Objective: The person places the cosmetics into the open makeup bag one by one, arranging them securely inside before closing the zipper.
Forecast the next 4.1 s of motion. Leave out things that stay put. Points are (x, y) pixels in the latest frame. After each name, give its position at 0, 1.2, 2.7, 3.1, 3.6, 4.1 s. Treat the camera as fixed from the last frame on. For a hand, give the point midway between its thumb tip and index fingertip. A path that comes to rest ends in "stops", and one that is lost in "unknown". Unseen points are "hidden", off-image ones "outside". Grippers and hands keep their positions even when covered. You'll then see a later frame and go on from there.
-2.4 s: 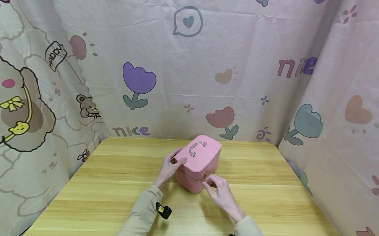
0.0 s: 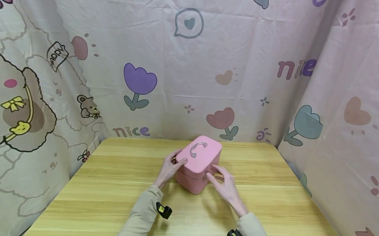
right hand: (206, 172) (207, 167) (211, 164) (211, 164) (212, 164) (216, 163)

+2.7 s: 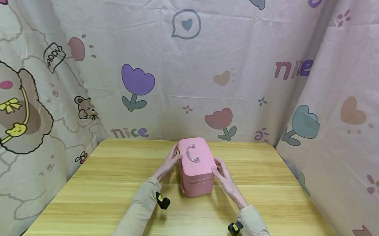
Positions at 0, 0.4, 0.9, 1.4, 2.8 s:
left hand: (175, 150) (175, 150) (176, 150) (174, 152) (169, 161)
right hand: (209, 165) (209, 164) (210, 164) (215, 164) (218, 159)

